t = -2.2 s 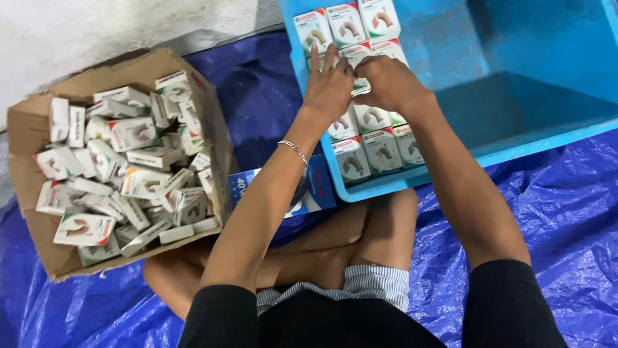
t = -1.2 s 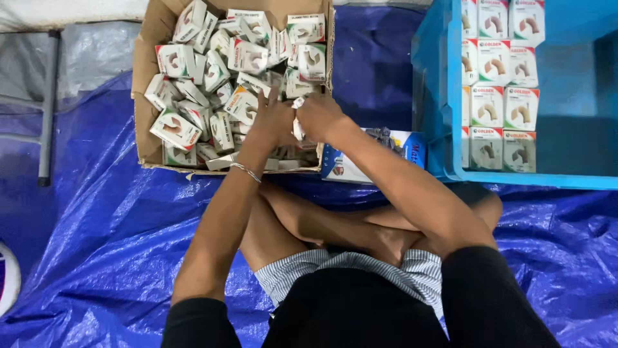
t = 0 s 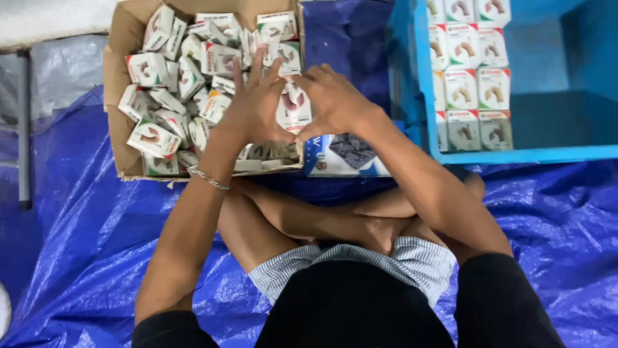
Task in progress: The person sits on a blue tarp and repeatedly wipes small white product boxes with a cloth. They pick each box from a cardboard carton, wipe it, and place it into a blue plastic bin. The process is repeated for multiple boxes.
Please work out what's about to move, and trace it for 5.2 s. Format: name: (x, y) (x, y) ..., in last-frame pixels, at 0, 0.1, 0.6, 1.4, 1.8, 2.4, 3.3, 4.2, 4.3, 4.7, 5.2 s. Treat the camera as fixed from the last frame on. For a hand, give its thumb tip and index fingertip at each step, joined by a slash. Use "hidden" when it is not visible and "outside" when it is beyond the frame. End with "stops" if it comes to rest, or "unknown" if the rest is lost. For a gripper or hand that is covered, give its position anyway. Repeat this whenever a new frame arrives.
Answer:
small white product box with mauve picture: (294, 106) (314, 114) (339, 142) (338, 150) (342, 151) (344, 147) (343, 143) (353, 136) (354, 139) (346, 144) (352, 140)
gray-blue wiping cloth: (351, 149) (351, 149) (368, 141) (345, 146) (348, 136) (357, 129) (344, 151) (385, 138) (386, 138) (361, 148) (380, 150)
left hand: (296, 144)/(283, 87) (317, 151)/(308, 78) (334, 168)/(332, 119) (332, 166)/(333, 124) (332, 165)/(332, 125) (335, 166)/(332, 125) (335, 164)/(332, 124) (348, 150)/(343, 122) (351, 155)/(343, 132) (354, 156)/(341, 140) (345, 154)/(337, 138)
right hand: (300, 143)/(290, 75) (318, 146)/(312, 80) (372, 148)/(361, 126) (339, 162)/(337, 144) (341, 146)/(341, 129) (349, 138)/(351, 125) (334, 160)/(334, 150) (374, 131)/(379, 118) (379, 127)/(379, 121) (353, 154)/(351, 141) (353, 158)/(369, 128)

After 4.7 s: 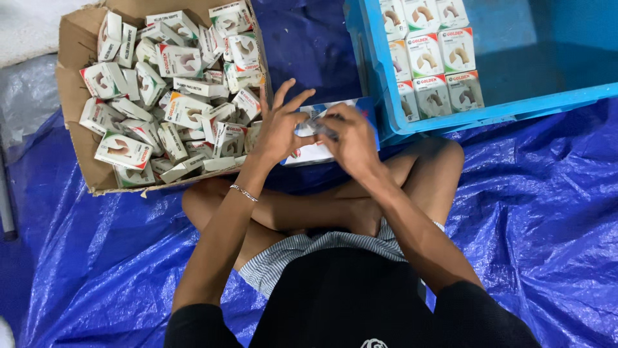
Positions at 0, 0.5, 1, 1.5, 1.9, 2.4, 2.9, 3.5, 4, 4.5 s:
small white product box with mauve picture: (313, 127) (319, 122) (321, 125) (320, 131) (327, 124) (330, 140) (332, 134) (329, 131) stops
gray-blue wiping cloth: (324, 128) (344, 127) (344, 117) (323, 136) (355, 120) (348, 131) (337, 140) (340, 143) (334, 143) (332, 137)
left hand: (323, 138)/(308, 123) (315, 137)/(305, 122) (319, 136)/(309, 123) (314, 143)/(311, 125) (313, 136)/(312, 125) (330, 157)/(312, 128) (323, 159)/(308, 131) stops
right hand: (321, 136)/(317, 122) (320, 139)/(333, 107) (335, 131)/(334, 104) (317, 147)/(318, 130) (349, 116)/(353, 105) (338, 137)/(345, 127) (334, 147)/(333, 138) (335, 138)/(335, 131) (325, 141)/(327, 133) (327, 138)/(328, 128)

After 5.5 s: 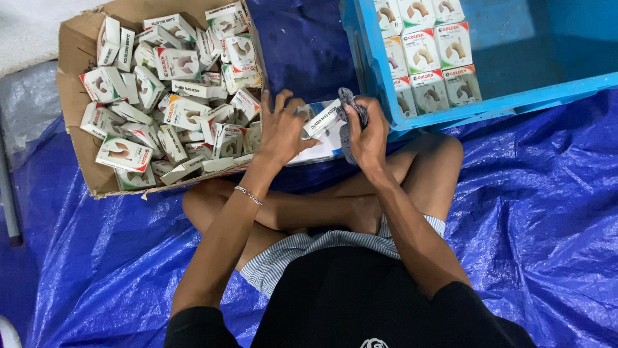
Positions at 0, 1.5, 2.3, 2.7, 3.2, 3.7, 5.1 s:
small white product box with mauve picture: (323, 120) (324, 118) (325, 118) (316, 127) (304, 123) (311, 107) (449, 14)
gray-blue wiping cloth: (351, 118) (345, 122) (319, 134) (343, 130) (331, 120) (339, 148) (339, 148)
left hand: (316, 143)/(305, 122) (313, 137)/(310, 120) (324, 148)/(299, 125) (329, 154)/(300, 113) (305, 152)/(293, 99) (315, 139)/(295, 83) (447, 35)/outside
right hand: (351, 103)/(354, 101) (356, 98)/(355, 94) (311, 140)/(311, 131) (340, 115)/(346, 110) (331, 109)/(331, 101) (316, 143)/(314, 75) (472, 25)/outside

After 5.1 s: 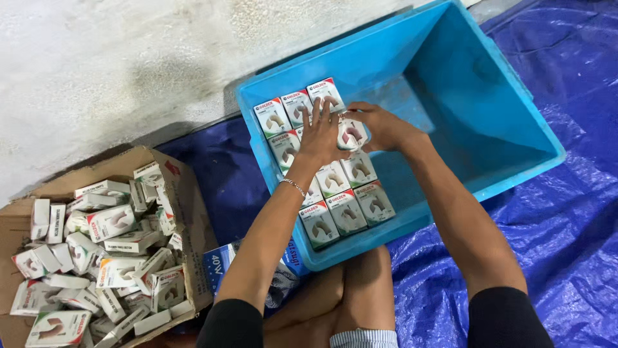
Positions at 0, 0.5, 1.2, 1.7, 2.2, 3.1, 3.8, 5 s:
small white product box with mauve picture: (351, 133) (342, 131) (328, 141) (341, 132) stops
small white product box with brown picture: hidden hidden hidden hidden hidden hidden (169, 262) (229, 270)
gray-blue wiping cloth: (280, 287) (280, 287) (280, 287) (280, 287) (280, 287) (280, 287) (280, 287) (273, 272)
left hand: (350, 158)/(336, 114) (343, 154)/(331, 123) (323, 175)/(315, 146) (227, 231)/(221, 210) (176, 262)/(173, 251) (185, 252)/(181, 242) (169, 280)/(147, 238) (227, 294)/(212, 252)
right hand: (366, 152)/(344, 116) (342, 155)/(330, 129) (318, 171)/(311, 153) (212, 238)/(214, 230) (182, 263)/(187, 251) (193, 243)/(192, 222) (157, 246)/(157, 241) (267, 264)/(250, 251)

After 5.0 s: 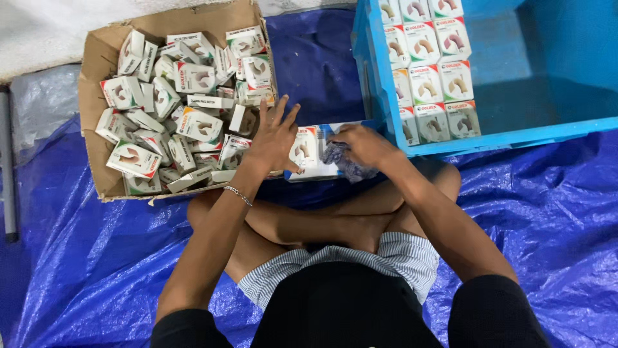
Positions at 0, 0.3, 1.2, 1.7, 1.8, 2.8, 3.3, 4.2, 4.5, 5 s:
small white product box with brown picture: (304, 147) (315, 150) stops
gray-blue wiping cloth: (346, 159) (339, 137) (312, 150) (318, 140) (317, 148) (328, 138) (335, 146) (340, 160) (340, 168) (342, 154)
left hand: (298, 168)/(292, 126) (310, 172)/(308, 131) (307, 170)/(302, 130) (310, 172)/(301, 131) (309, 174)/(301, 132) (313, 174)/(303, 134) (311, 176)/(303, 134) (313, 175)/(304, 134) (313, 175)/(302, 134) (320, 164)/(296, 142)
right hand: (341, 151)/(328, 135) (339, 140)/(329, 123) (305, 156)/(302, 144) (312, 146)/(311, 135) (309, 153)/(307, 144) (321, 140)/(322, 132) (325, 147)/(332, 144) (334, 133)/(336, 135) (336, 148)/(335, 144) (338, 133)/(344, 121)

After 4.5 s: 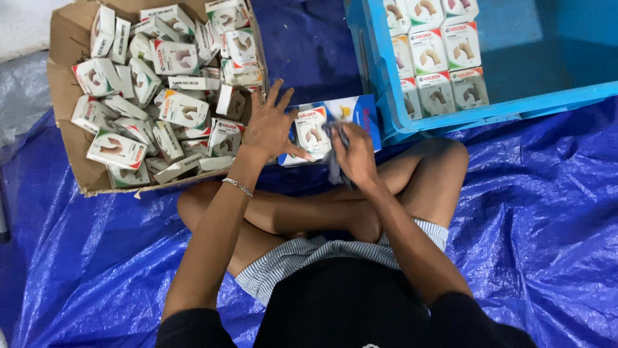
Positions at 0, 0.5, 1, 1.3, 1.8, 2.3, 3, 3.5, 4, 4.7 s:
gray-blue wiping cloth: (337, 151) (338, 136) (332, 159) (333, 151) (334, 148) (331, 147) (328, 166) (352, 143) (324, 124) (318, 127)
left hand: (309, 159)/(295, 115) (315, 147)/(289, 124) (306, 148)/(297, 114) (313, 146)/(293, 116) (313, 153)/(302, 106) (318, 141)/(290, 111) (312, 151)/(294, 112) stops
right hand: (331, 129)/(331, 125) (334, 112)/(340, 98) (327, 138)/(334, 134) (328, 135)/(336, 126) (327, 120)/(337, 127) (324, 119)/(331, 118) (325, 154)/(333, 156) (355, 126)/(358, 113) (317, 127)/(317, 113) (309, 135)/(310, 123)

